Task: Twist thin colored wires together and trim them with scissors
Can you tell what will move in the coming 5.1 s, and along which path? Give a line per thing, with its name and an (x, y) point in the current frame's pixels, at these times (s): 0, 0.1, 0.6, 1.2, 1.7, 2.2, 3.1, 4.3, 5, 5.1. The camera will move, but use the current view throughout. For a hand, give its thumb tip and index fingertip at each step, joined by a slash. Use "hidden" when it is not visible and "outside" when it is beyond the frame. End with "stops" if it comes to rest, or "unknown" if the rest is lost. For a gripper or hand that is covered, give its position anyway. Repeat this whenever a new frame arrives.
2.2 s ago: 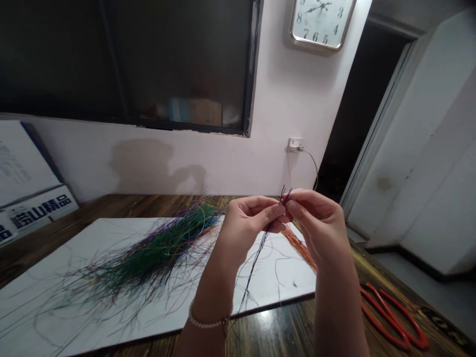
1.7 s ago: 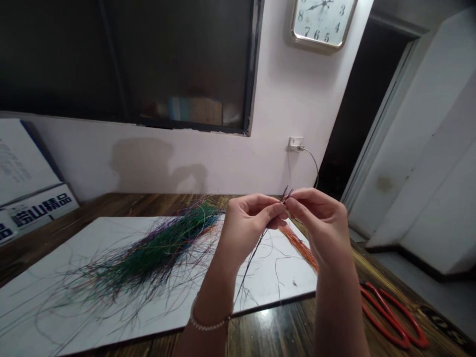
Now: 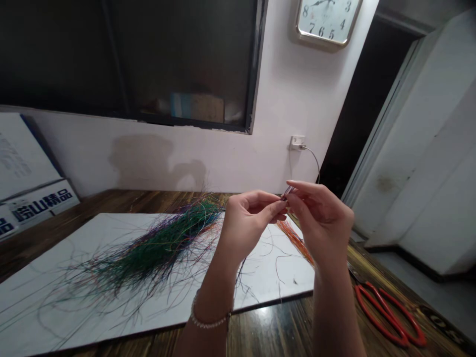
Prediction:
left hand: (290, 206)/(285, 204) (288, 204)/(285, 205) (286, 204)/(288, 208) (284, 201)/(286, 204) (282, 202)/(288, 204) (288, 202)/(295, 205) (288, 205)/(291, 208) (281, 199)/(284, 199) stops
right hand: (292, 199)/(289, 185) (292, 199)/(289, 185) (290, 198)/(290, 193) (287, 198)/(292, 182) (286, 195)/(294, 185) (293, 193)/(282, 186) (293, 197)/(298, 198) (290, 200)/(293, 178) (285, 203)/(288, 180) (285, 203)/(288, 180)

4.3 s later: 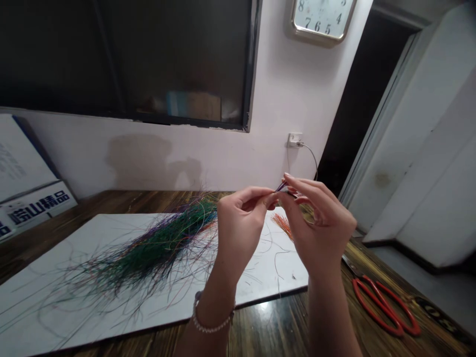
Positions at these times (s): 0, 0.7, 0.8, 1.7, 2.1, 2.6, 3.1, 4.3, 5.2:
bunch of thin purple wires: (280, 188) (278, 188) (277, 189) (279, 186) (287, 189) (291, 188) (284, 189) (287, 189) (288, 191)
left hand: (277, 196)/(279, 196) (276, 195)/(278, 195) (276, 195)/(277, 196) (278, 195)/(278, 194) (288, 198)/(286, 197) (289, 198)/(288, 195) (285, 196)/(283, 196) (285, 197)/(285, 196) (289, 200)/(288, 198)
right hand: (286, 197)/(288, 175) (281, 200)/(283, 177) (281, 200)/(283, 177) (286, 196)/(285, 174) (290, 193)/(285, 189) (294, 191)/(288, 188) (289, 192)/(287, 183) (294, 190)/(292, 191) (292, 191)/(292, 191)

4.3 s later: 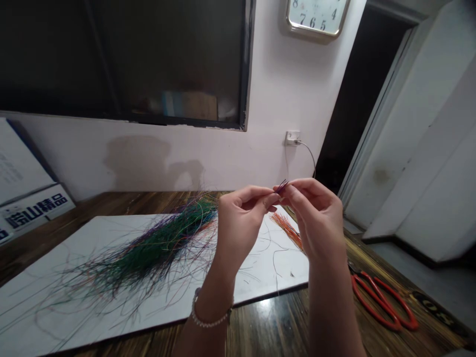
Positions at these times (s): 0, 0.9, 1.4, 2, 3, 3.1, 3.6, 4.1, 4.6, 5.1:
bunch of thin purple wires: (281, 187) (282, 189) (280, 191) (281, 201) (281, 198) (280, 194) (270, 192) stops
left hand: (279, 196)/(279, 195) (283, 198)/(282, 196) (280, 198)/(279, 197) (283, 208)/(282, 212) (283, 202)/(277, 212) (280, 200)/(274, 211) (267, 196)/(265, 209) stops
right hand: (287, 188)/(286, 189) (285, 189)/(285, 190) (285, 189)/(285, 190) (282, 200)/(284, 196) (282, 201)/(283, 196) (279, 200)/(280, 187) (273, 200)/(274, 186) (270, 200)/(272, 183) (271, 202)/(272, 182) (271, 202)/(274, 186)

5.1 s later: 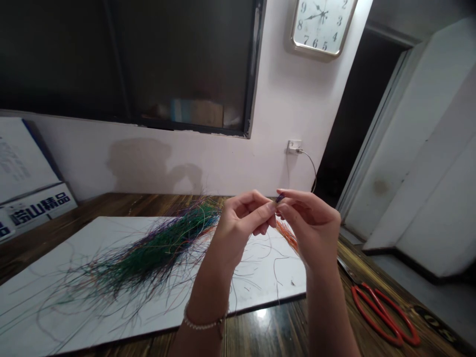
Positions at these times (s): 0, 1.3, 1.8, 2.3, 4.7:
bunch of thin purple wires: (279, 201) (263, 255) (255, 251) (283, 208) (256, 201)
large red-handled scissors: (370, 304) (370, 304) (370, 304) (370, 304) (290, 237)
left hand: (277, 204)/(273, 217) (294, 211)/(282, 224) (288, 209)/(277, 221) (284, 209)/(274, 223) (250, 208)/(244, 224)
right hand: (279, 209)/(282, 193) (300, 205)/(330, 203) (318, 209)/(342, 199) (391, 269)/(385, 282) (281, 250)/(273, 244)

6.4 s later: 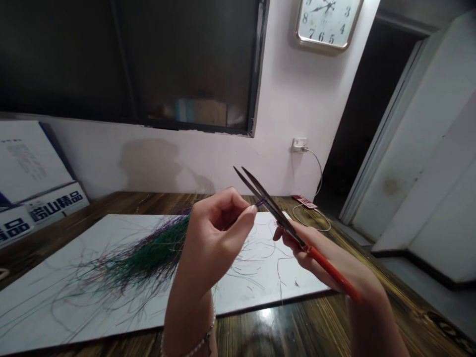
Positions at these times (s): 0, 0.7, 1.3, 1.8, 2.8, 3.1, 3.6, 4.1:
bunch of thin purple wires: (260, 204) (260, 202) (256, 198) (255, 197) (263, 198) (287, 208) (322, 217) (331, 217)
large red-handled scissors: (297, 239) (296, 238) (291, 234) (291, 234) (288, 220) (332, 209) (366, 193) (383, 194)
left hand: (255, 210)/(246, 228) (255, 208)/(245, 226) (255, 202)/(245, 218) (254, 201)/(244, 217) (262, 203)/(252, 218) (287, 211)/(275, 224) (321, 223)/(303, 230) (339, 221)/(328, 236)
right hand: (289, 254)/(285, 251) (296, 256)/(280, 248) (288, 247)/(276, 242) (286, 246)/(277, 244) (276, 229)/(276, 234) (300, 220)/(291, 209) (317, 224)/(308, 215) (335, 216)/(334, 221)

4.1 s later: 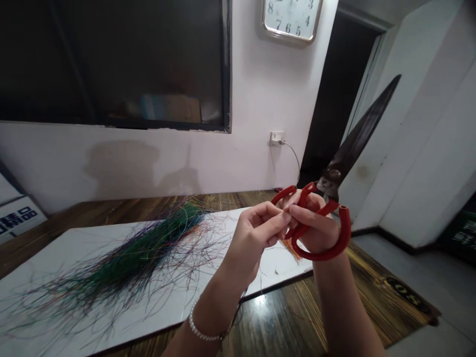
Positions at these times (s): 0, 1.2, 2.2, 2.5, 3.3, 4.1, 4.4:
bunch of thin purple wires: (287, 211) (312, 233) (309, 241) (309, 241) (312, 238) (318, 241) (318, 243)
large red-handled scissors: (329, 185) (394, 180) (392, 184) (393, 185) (412, 192) (414, 197) (414, 196)
left hand: (293, 215)/(284, 230) (312, 265)/(306, 265) (309, 277)/(305, 270) (307, 268)/(304, 265) (304, 277)/(299, 270) (308, 274)/(304, 273) (309, 276)/(305, 276)
right hand: (291, 209)/(291, 214) (361, 182)/(357, 197) (354, 180)/(358, 194) (362, 178)/(362, 196) (389, 181)/(392, 196) (391, 185)/(397, 196) (389, 183)/(397, 197)

